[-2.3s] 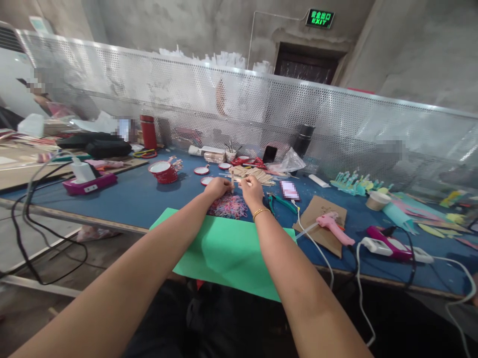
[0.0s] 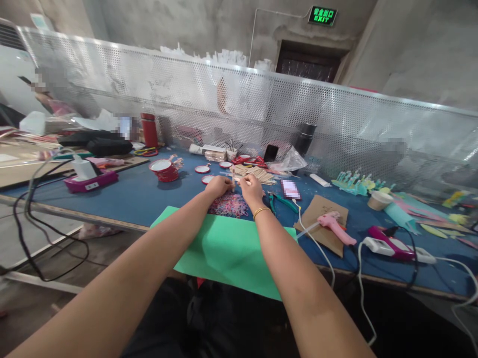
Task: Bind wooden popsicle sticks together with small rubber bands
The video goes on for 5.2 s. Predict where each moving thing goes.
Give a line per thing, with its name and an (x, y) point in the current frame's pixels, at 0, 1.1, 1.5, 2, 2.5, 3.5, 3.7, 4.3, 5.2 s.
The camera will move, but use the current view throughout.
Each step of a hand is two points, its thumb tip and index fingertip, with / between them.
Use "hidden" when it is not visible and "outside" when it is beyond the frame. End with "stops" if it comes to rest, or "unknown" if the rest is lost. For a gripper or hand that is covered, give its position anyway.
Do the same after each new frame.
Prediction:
right hand: (243, 179)/(241, 182) (243, 179)/(242, 183) (243, 180)/(241, 183) (243, 180)/(242, 183) (243, 180)/(241, 183) (243, 179)/(242, 183) (243, 180)/(241, 183) (247, 176)/(245, 176) (254, 172)/(251, 171)

